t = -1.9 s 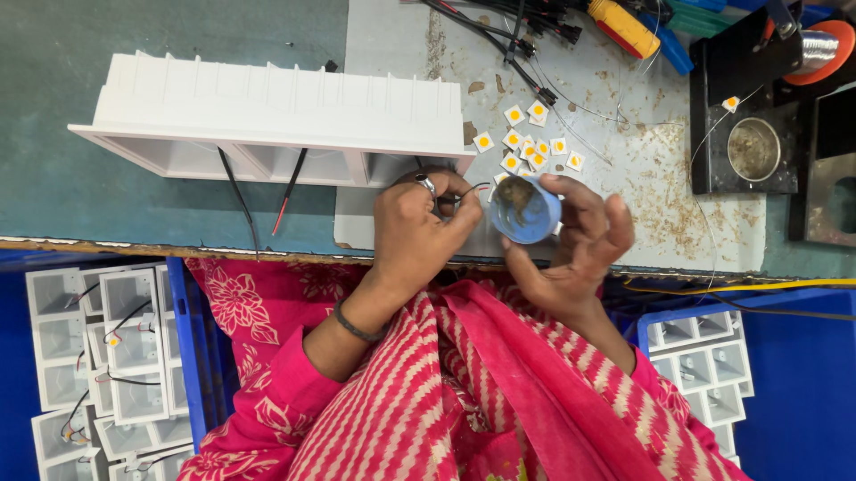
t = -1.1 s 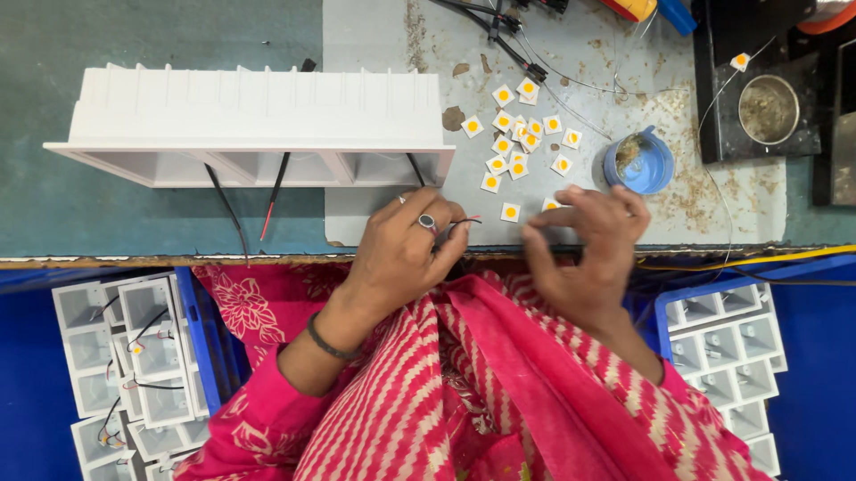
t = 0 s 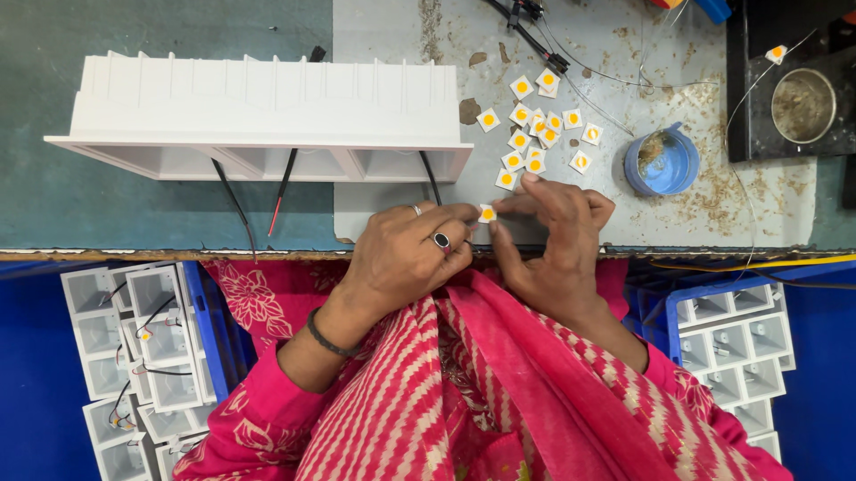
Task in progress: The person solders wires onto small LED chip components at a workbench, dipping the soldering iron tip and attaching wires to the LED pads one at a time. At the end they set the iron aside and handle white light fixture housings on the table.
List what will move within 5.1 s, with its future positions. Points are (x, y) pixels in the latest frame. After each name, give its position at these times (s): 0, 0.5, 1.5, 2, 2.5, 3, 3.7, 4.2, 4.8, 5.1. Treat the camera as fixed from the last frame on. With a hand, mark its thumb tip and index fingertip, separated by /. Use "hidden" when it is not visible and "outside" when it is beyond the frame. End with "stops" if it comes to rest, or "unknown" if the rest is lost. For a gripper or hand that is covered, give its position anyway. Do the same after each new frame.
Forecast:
yellow and blue soldering iron: hidden hidden hidden hidden hidden (829, 230) (814, 221) (826, 171) (816, 165) (817, 168)

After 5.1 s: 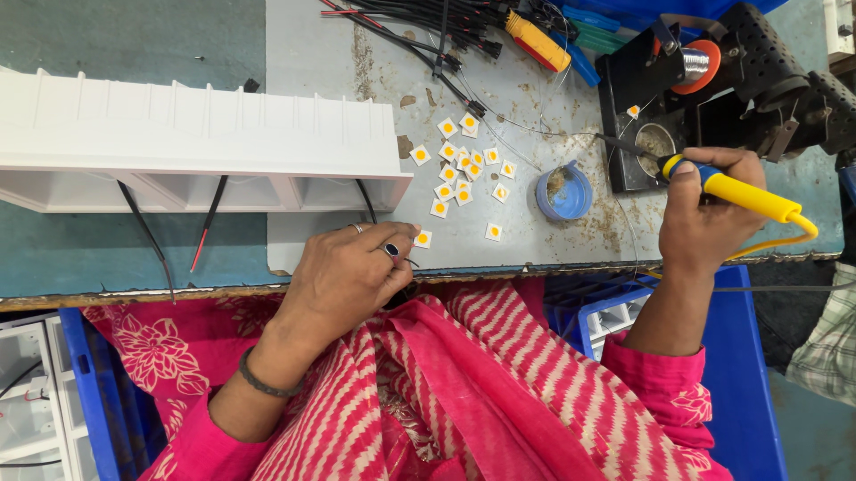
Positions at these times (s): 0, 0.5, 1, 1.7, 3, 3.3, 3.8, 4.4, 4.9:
yellow and blue soldering iron: (701, 178) (694, 180) (697, 181) (690, 189) (687, 198) (736, 199) (729, 202) (741, 226) (581, 269)
left hand: (403, 259)/(397, 249) (404, 260)/(400, 248) (403, 259)/(398, 247) (404, 258)/(403, 243) (402, 257)/(403, 242) (406, 258)/(407, 240) (410, 258)/(408, 244) (409, 256)/(407, 244) (410, 257)/(412, 238)
right hand: (684, 168)/(690, 168) (679, 177)/(683, 169) (682, 180)/(688, 175) (676, 187)/(681, 181) (676, 197)/(680, 189) (774, 202)/(751, 200) (756, 193)/(726, 200) (779, 220)/(755, 233) (556, 261)/(568, 253)

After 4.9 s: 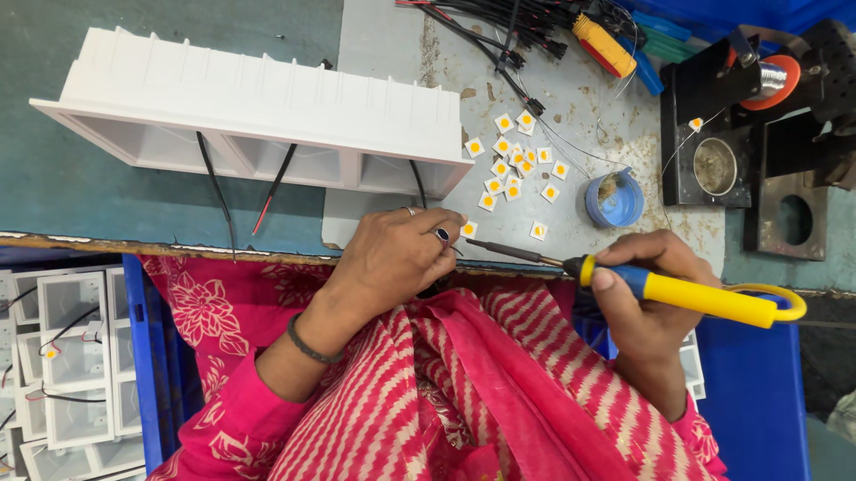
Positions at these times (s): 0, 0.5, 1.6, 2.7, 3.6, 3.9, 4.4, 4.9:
yellow and blue soldering iron: (623, 278) (606, 274) (634, 280) (769, 204) (575, 224) (518, 206) (520, 198) (525, 196)
black cable with red lead: (420, 186) (420, 184) (418, 183) (413, 186) (415, 179) (425, 172) stops
left hand: (450, 248)/(454, 229) (451, 254)/(453, 234) (449, 250)/(450, 235) (443, 247)/(442, 231) (444, 255)/(441, 245) (453, 242)/(451, 231) (454, 246)/(461, 235) (451, 249)/(445, 242)
right hand: (598, 268)/(610, 261) (576, 264)/(589, 253) (609, 267)/(622, 260) (752, 200)/(756, 202) (559, 257)/(568, 225) (500, 235)/(503, 219) (474, 235)/(503, 213) (474, 233)/(509, 205)

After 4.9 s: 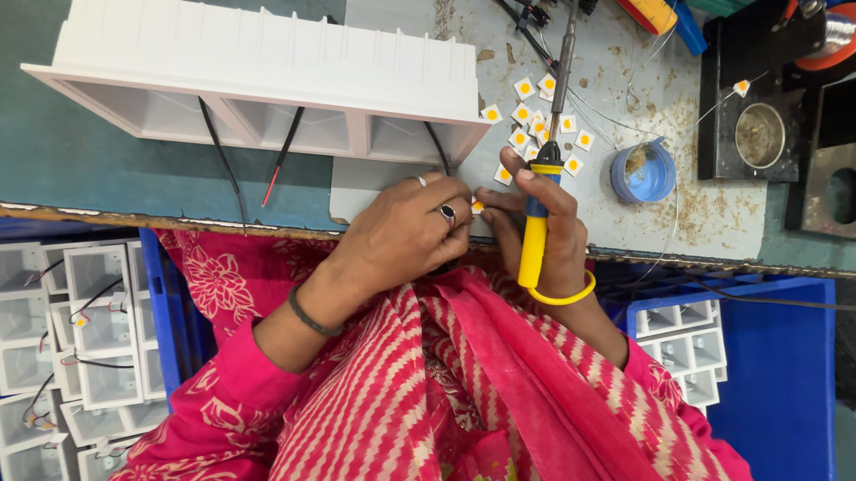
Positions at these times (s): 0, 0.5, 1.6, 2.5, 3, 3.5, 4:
yellow and blue soldering iron: (544, 171) (553, 176) (629, 262) (609, 266) (616, 268) (608, 267) (618, 266)
right hand: (489, 210)/(526, 181) (492, 214)/(535, 184) (602, 252)/(613, 251) (578, 253)/(588, 245) (583, 258)/(593, 247) (575, 257)/(584, 246) (588, 255)/(598, 244)

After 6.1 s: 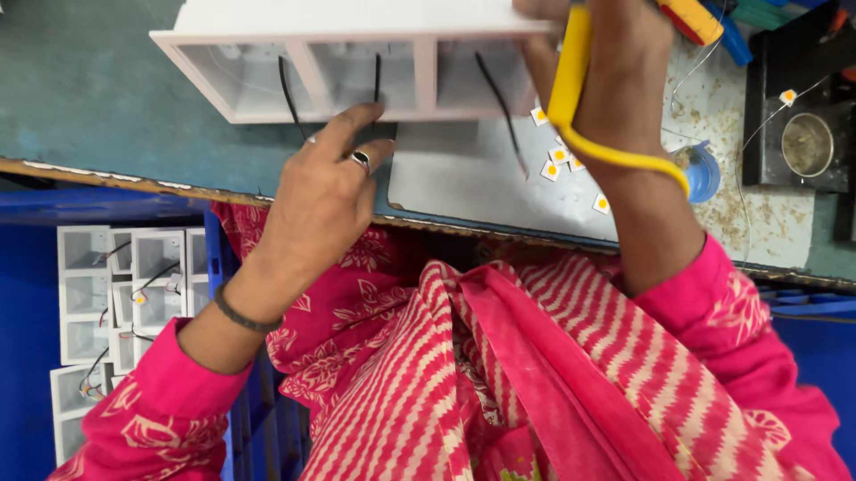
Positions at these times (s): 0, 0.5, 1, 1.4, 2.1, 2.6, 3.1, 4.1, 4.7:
blue flux cup: (697, 174) (697, 174) (697, 174) (697, 174) (684, 180) (683, 178) (664, 178) (550, 165) (540, 165)
yellow and blue soldering iron: (575, 53) (621, 77) (666, 99) (777, 171) (758, 179) (764, 175) (768, 189) (662, 150) (650, 159)
white three-bay light housing: (361, 53) (396, 75) (434, 99) stops
black cable with red lead: (377, 83) (401, 68) (412, 69) (424, 87) (451, 108) (458, 110) (450, 113) (452, 121) (453, 123)
left hand: (357, 169)/(386, 136) (417, 126)/(441, 109) (481, 100)/(478, 88) (493, 127)/(489, 121) (514, 141)/(505, 136) (507, 149)/(499, 146) (500, 157)/(488, 154) (503, 167)/(496, 165) (503, 171)/(491, 171)

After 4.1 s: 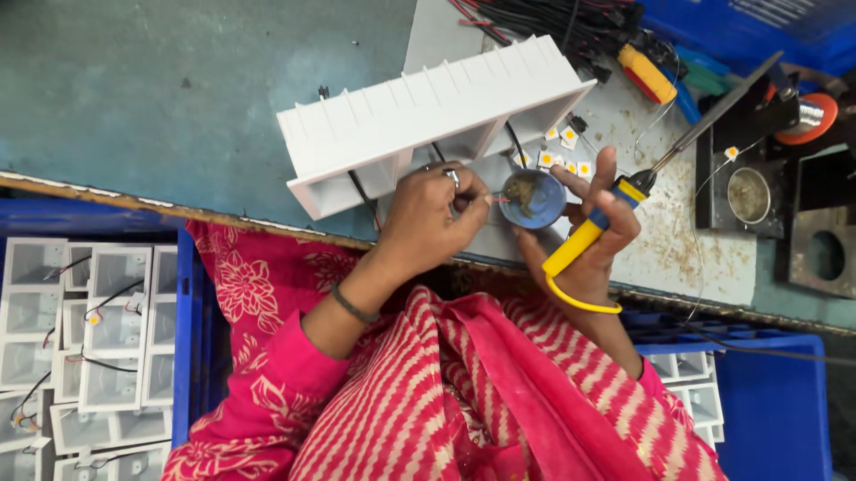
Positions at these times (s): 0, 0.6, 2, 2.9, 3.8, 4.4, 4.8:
blue flux cup: (531, 199) (522, 198) (524, 199) (532, 194) (554, 195) (538, 203) (543, 198)
yellow and blue soldering iron: (631, 191) (621, 198) (626, 199) (633, 197) (650, 190) (637, 186) (638, 186)
right hand: (515, 225)/(593, 201) (501, 223)/(578, 211) (503, 227)/(585, 211) (513, 224)/(597, 203) (528, 211)/(629, 191) (511, 224)/(608, 194) (513, 224)/(611, 193)

